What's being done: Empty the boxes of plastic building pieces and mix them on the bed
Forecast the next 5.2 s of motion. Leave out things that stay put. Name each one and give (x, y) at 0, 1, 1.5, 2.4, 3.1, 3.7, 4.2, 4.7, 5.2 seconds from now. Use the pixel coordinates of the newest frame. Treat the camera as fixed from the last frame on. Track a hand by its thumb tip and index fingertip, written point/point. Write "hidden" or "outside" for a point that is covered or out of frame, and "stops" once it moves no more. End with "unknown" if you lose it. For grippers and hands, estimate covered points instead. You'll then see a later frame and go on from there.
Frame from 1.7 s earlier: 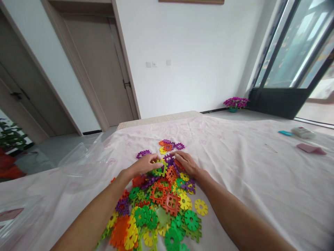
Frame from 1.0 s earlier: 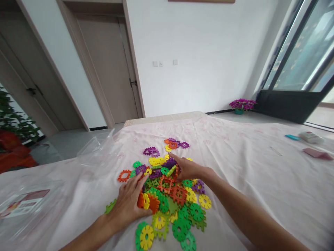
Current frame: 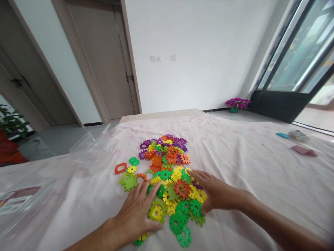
pile of colorful plastic building pieces: (167, 185) (167, 163) (168, 158) (166, 162) (167, 157) (167, 164) (166, 159) stops
stacked yellow and green discs: (141, 237) (141, 237) (141, 237) (141, 237) (141, 237) (141, 237) (141, 237) (141, 237) (145, 225)
left hand: (157, 227)/(159, 182) (172, 160)/(165, 148) (162, 141)/(160, 133) (166, 185)/(169, 171) (165, 151)/(165, 140) (156, 211)/(165, 187) (164, 173)/(167, 173) (153, 210)/(157, 198) (145, 235)/(152, 216)
right hand: (202, 209)/(187, 170) (174, 172)/(168, 148) (176, 147)/(177, 131) (179, 198)/(172, 172) (175, 154)/(172, 138) (176, 211)/(166, 186) (169, 181)/(166, 170) (182, 209)/(172, 187) (187, 213)/(179, 200)

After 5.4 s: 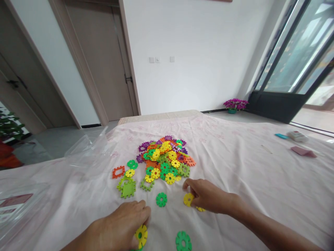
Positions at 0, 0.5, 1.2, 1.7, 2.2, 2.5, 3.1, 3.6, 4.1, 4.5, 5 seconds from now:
pile of colorful plastic building pieces: (164, 160) (164, 160) (164, 160) (164, 160) (164, 160) (164, 160) (164, 161) (156, 166) (156, 173) stops
yellow snowflake disc: (189, 200) (189, 199) (187, 208) hidden hidden hidden hidden hidden hidden hidden hidden
yellow snowflake disc: (200, 207) (198, 201) (201, 216) hidden hidden hidden hidden hidden hidden hidden hidden
stacked yellow and green discs: (141, 236) (160, 202) (166, 199) hidden hidden hidden hidden hidden hidden hidden hidden
green snowflake disc: (183, 242) (183, 242) (183, 242) (183, 242) (187, 237) (177, 200) hidden hidden hidden hidden hidden
left hand: (134, 245)/(144, 231) (157, 203)/(161, 201) (162, 214)/(164, 205) (166, 171)/(167, 163) (184, 245)/(187, 231) (176, 200)/(183, 201) (145, 158)/(143, 154) (140, 154)/(139, 150) (141, 157)/(138, 152) stops
right hand: (196, 206)/(185, 194) (198, 213)/(189, 196) (195, 218)/(190, 206) (179, 161)/(178, 159) (190, 163)/(184, 160) (189, 165)/(183, 163) (187, 141)/(184, 139) (167, 145)/(162, 150) (181, 149)/(178, 147) (180, 157)/(177, 155) (178, 153)/(173, 146)

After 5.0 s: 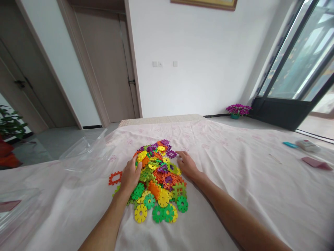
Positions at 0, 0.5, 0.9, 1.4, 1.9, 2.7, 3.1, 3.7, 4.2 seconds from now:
purple toothed frame piece: (172, 154) (174, 154) (182, 152) (192, 150) (192, 150) (188, 151) stops
right hand: (179, 160)/(175, 152) (176, 158)/(176, 157) (185, 156)/(185, 155) (195, 154)/(194, 152) (195, 154)/(194, 152) (192, 154)/(190, 154) stops

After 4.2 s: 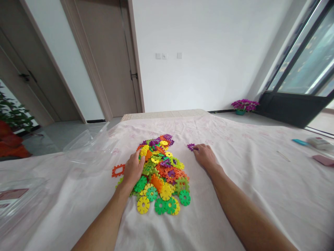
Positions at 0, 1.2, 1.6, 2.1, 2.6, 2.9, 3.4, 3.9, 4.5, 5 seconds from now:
purple toothed frame piece: (192, 147) (192, 147) (191, 147) (185, 149) (174, 154) hidden hidden hidden hidden hidden
left hand: (143, 156)/(141, 150) (143, 156)/(141, 150) (143, 156)/(141, 150) (143, 157)/(141, 150) (144, 158)/(143, 151) (143, 158)/(143, 151) (149, 151)/(148, 144) (176, 145)/(170, 132) (170, 151)/(168, 142) (154, 172)/(158, 157)
right hand: (195, 150)/(193, 149) (195, 150)/(193, 149) (195, 150)/(193, 149) (191, 153)/(188, 151) (180, 157)/(176, 156) (178, 154)/(174, 152) (181, 152)/(177, 152) (177, 157)/(173, 157) (178, 156)/(174, 156) (179, 152)/(178, 146)

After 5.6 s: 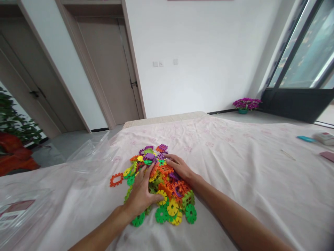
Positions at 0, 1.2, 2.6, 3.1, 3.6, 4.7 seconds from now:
left hand: (162, 196)/(153, 164) (155, 178)/(158, 168) (148, 178)/(155, 166) stops
right hand: (167, 160)/(163, 156) (172, 162)/(168, 160) (185, 156)/(185, 149) stops

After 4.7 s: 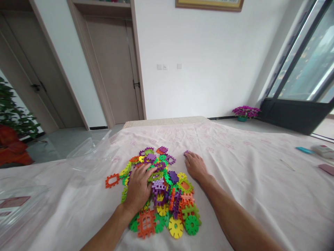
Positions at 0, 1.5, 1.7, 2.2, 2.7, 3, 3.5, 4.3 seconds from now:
right hand: (187, 160)/(184, 154) (169, 172)/(168, 170) (169, 171)/(167, 170) (170, 173)/(166, 171) (170, 172)/(166, 171) stops

